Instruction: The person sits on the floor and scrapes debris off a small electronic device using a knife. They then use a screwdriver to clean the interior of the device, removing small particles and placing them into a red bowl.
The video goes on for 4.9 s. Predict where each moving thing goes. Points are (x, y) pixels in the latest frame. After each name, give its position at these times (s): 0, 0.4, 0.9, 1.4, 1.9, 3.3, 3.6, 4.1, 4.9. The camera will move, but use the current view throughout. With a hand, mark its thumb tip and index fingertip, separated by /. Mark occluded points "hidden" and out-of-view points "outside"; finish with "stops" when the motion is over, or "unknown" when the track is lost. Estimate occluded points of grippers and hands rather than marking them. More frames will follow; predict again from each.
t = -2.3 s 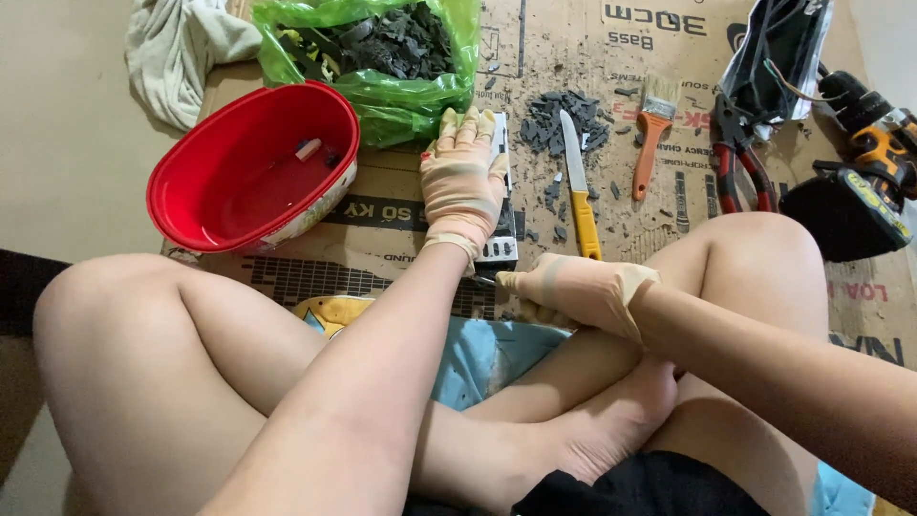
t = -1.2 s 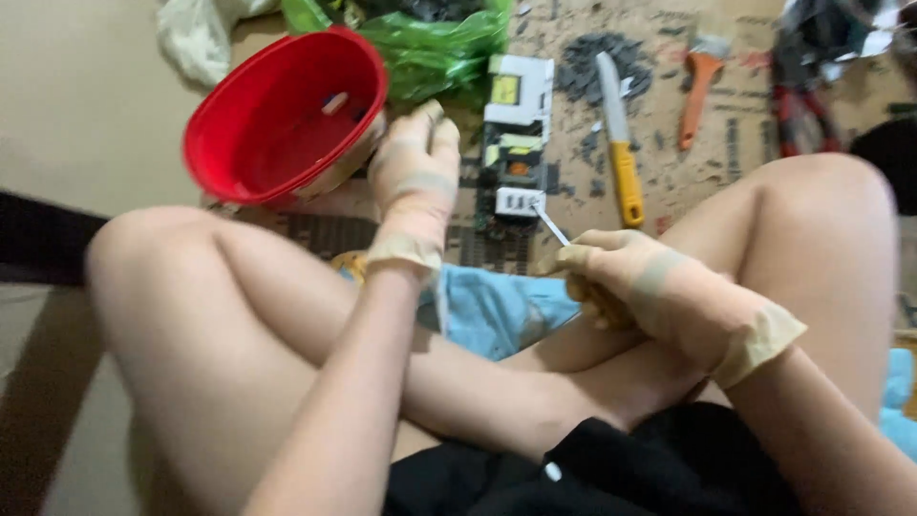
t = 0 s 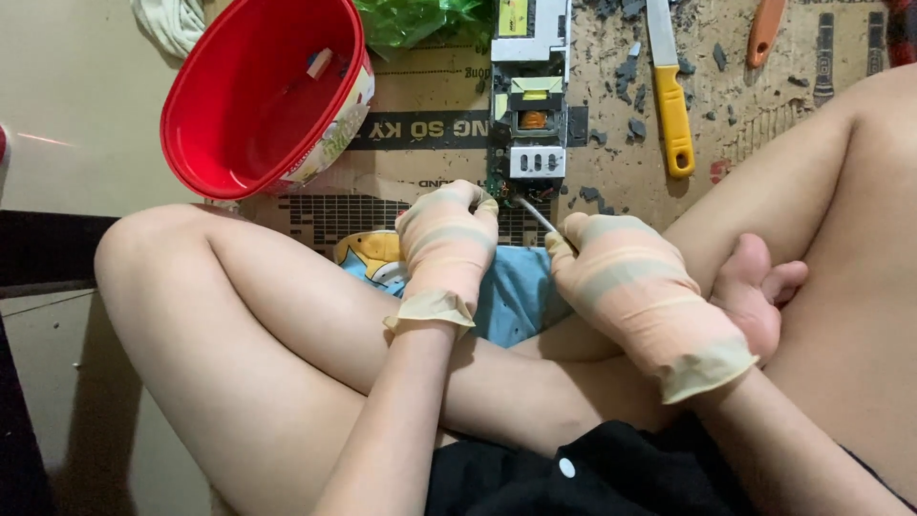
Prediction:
flathead screwdriver: (560, 236) (568, 235) (557, 236) (571, 233) (569, 234) (555, 216) (536, 220) (573, 228) (574, 228)
left hand: (492, 202)/(478, 198) (499, 197)/(494, 196) (496, 198)/(494, 195) (515, 210)/(491, 195) (504, 213)/(491, 195) (495, 221)/(485, 217) (496, 218)/(486, 210) (518, 214)/(487, 208) (510, 219)/(496, 207)
right hand: (547, 240)/(562, 248) (554, 229)/(574, 240) (552, 243)/(557, 237) (589, 270)/(593, 258) (569, 246)/(567, 226) (553, 234)/(553, 218) (548, 247)/(552, 240) (565, 238)/(580, 227) (558, 246)/(577, 233)

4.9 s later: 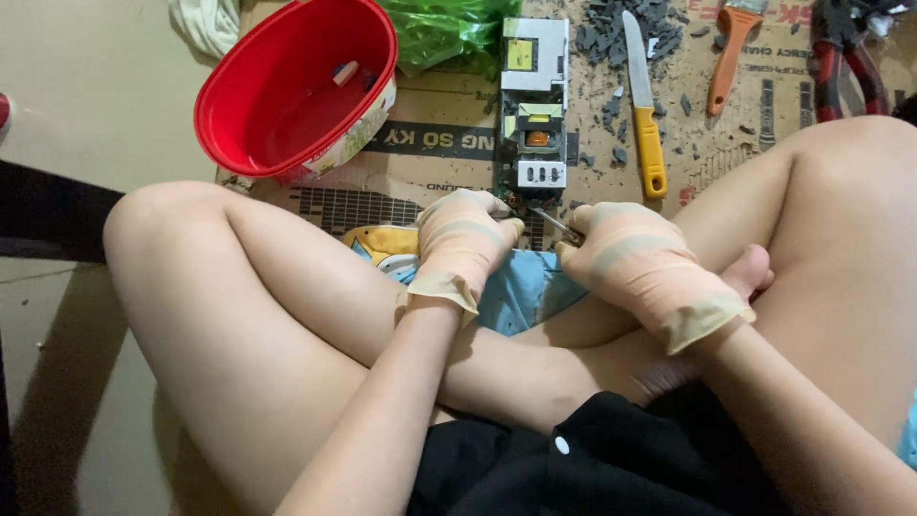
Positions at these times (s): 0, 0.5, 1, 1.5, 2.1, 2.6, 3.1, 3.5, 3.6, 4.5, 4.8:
flathead screwdriver: (572, 232) (562, 224) (559, 226) (557, 222) (552, 225) (561, 215) (570, 209) (551, 222) stops
left hand: (514, 223)/(500, 213) (502, 202)/(494, 206) (487, 214)/(478, 161) (503, 225)/(492, 172) (502, 212)/(483, 158) (508, 224)/(479, 160) (513, 229)/(485, 164) (493, 194)/(465, 198) (502, 200)/(471, 206) (500, 192)/(475, 202) (501, 191)/(471, 202)
right hand: (558, 246)/(573, 239) (563, 239)/(573, 215) (551, 241)/(568, 222) (555, 241)/(565, 216) (555, 237)/(556, 222) (561, 208)/(573, 227) (581, 196)/(597, 213) (548, 240)/(550, 214) (548, 238)/(553, 213) (556, 211)/(563, 233) (558, 216)/(569, 242)

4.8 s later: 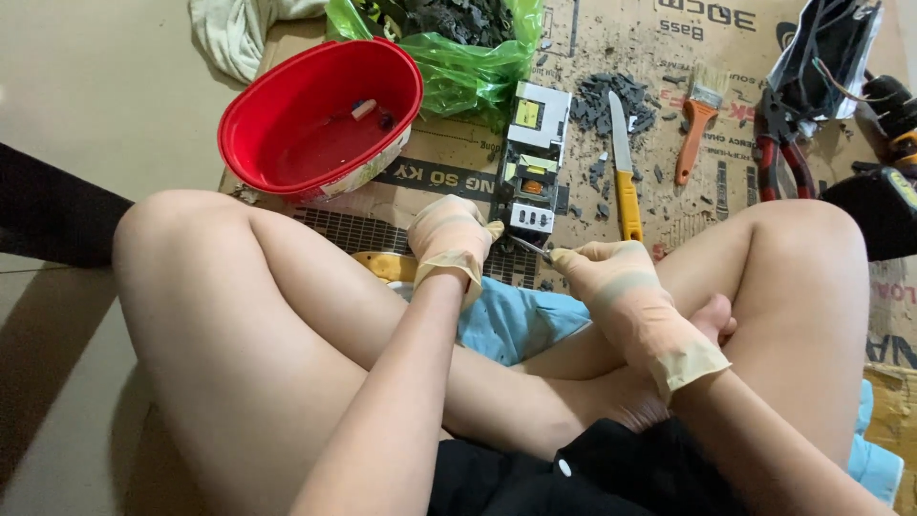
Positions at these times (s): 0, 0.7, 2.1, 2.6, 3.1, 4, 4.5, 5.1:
flathead screwdriver: (550, 255) (554, 252) (536, 240) (560, 254) (558, 257) (555, 248) stops
left hand: (504, 227)/(474, 235) (503, 227)/(475, 235) (497, 230)/(473, 230) (484, 194)/(470, 198) (493, 210)/(473, 203) (483, 181)/(472, 212) stops
right hand: (558, 254)/(564, 279) (565, 242)/(565, 266) (536, 250)/(542, 252) (565, 253)/(570, 265) (557, 272)/(568, 269) (564, 256)/(584, 259) (544, 251)/(561, 277) (551, 262)/(562, 261)

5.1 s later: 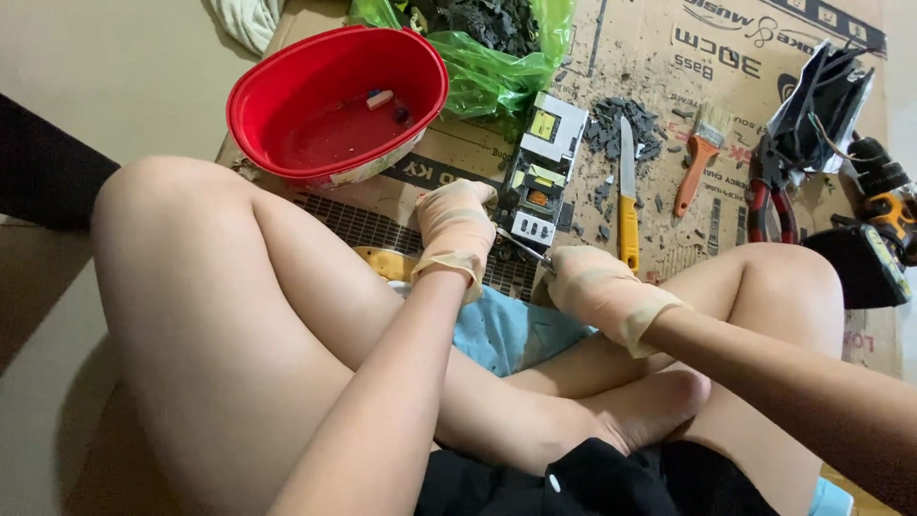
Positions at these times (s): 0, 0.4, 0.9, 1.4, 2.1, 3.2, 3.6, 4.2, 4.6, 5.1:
circuit board with metal heat sinks: (543, 173) (543, 173) (543, 173) (543, 173) (545, 171) (593, 190) (517, 214) (498, 201) (486, 202) (487, 200)
flathead screwdriver: (547, 262) (553, 267) (556, 269) (599, 249) (705, 228) (726, 227) (645, 230) (599, 239) (589, 223) (577, 225)
left hand: (491, 188)/(471, 218) (486, 207)/(481, 197) (487, 209)/(484, 205) (493, 229)/(469, 232) (544, 154)/(585, 187) (608, 219)/(571, 164) (542, 240)/(497, 196) (542, 226)/(521, 138) (541, 219)/(510, 145) (539, 217)/(509, 146)
right hand: (548, 277)/(558, 277) (546, 278)/(567, 280) (539, 280)/(571, 287) (601, 250)/(593, 271) (718, 229)/(675, 235) (734, 228)/(697, 228) (651, 233)/(627, 244) (597, 252)/(598, 256) (597, 231)/(598, 233) (576, 228)/(583, 237)

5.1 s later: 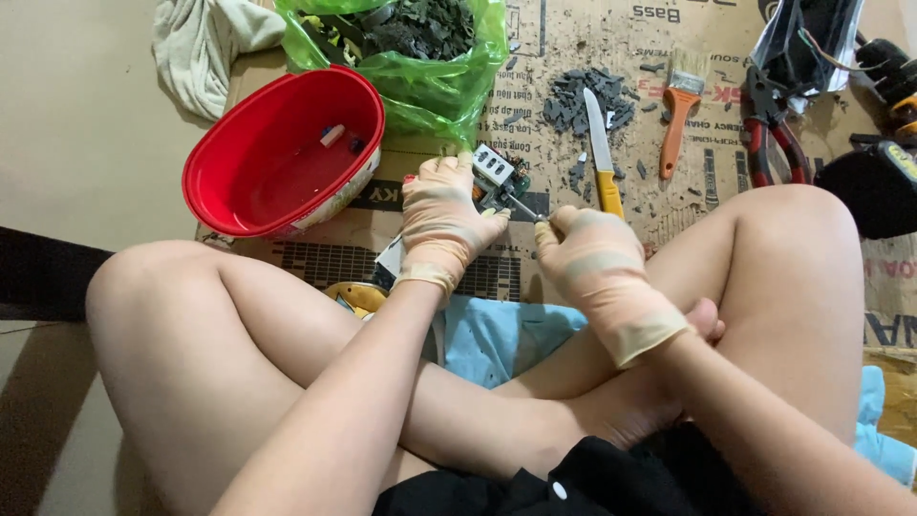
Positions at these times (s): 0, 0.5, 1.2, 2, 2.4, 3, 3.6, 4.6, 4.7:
circuit board with metal heat sinks: (451, 212) (448, 217) (450, 218) (446, 218) (444, 219) (469, 241) stops
flathead screwdriver: (542, 219) (524, 215) (533, 213) (542, 210) (545, 209) (581, 202) (577, 220) (563, 220) (564, 225)
left hand: (505, 218)/(459, 154) (505, 220)/(462, 155) (504, 221)/(456, 150) (502, 220)/(454, 150) (501, 220)/(454, 152) (523, 248)/(500, 193) (527, 261)/(502, 173) (492, 259)/(467, 213) (491, 260)/(468, 213)
right hand: (539, 223)/(553, 229) (514, 219)/(526, 238) (533, 214)/(520, 232) (542, 211)/(526, 236) (542, 207)/(527, 229) (583, 204)/(589, 202) (579, 216)/(593, 207) (563, 240)/(583, 239) (565, 237)/(587, 237)

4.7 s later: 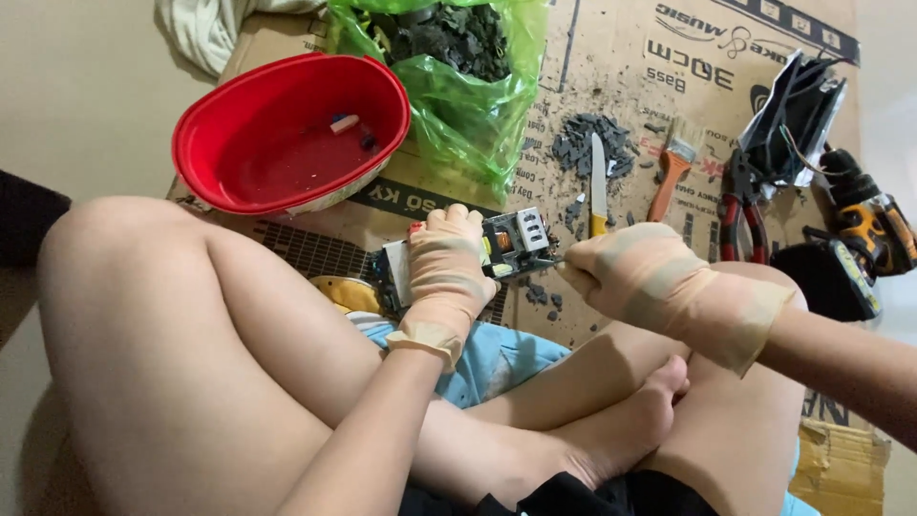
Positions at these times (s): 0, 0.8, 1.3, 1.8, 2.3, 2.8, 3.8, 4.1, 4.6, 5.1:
circuit board with metal heat sinks: (467, 255) (468, 256) (468, 256) (463, 257) (466, 257) (468, 258) (472, 259) (476, 254) (479, 273) (475, 260)
flathead screwdriver: (569, 261) (583, 257) (588, 243) (597, 234) (587, 237) (586, 248) (573, 278) (581, 280) (584, 283) (588, 283)
left hand: (488, 279)/(474, 227) (491, 281)/(475, 228) (484, 275)/(475, 229) (479, 273)/(475, 230) (484, 277)/(475, 230) (489, 281)/(475, 230) (502, 289)/(480, 227) (504, 290)/(484, 212) (550, 289)/(550, 244) (545, 264)/(539, 224)
right hand: (569, 272)/(589, 276) (587, 261)/(604, 268) (598, 247)/(602, 241) (603, 227)/(610, 231) (592, 217)/(606, 234) (584, 240)/(600, 253) (570, 287)/(571, 277) (585, 287)/(582, 271) (592, 288)/(589, 275) (593, 286)/(588, 274)

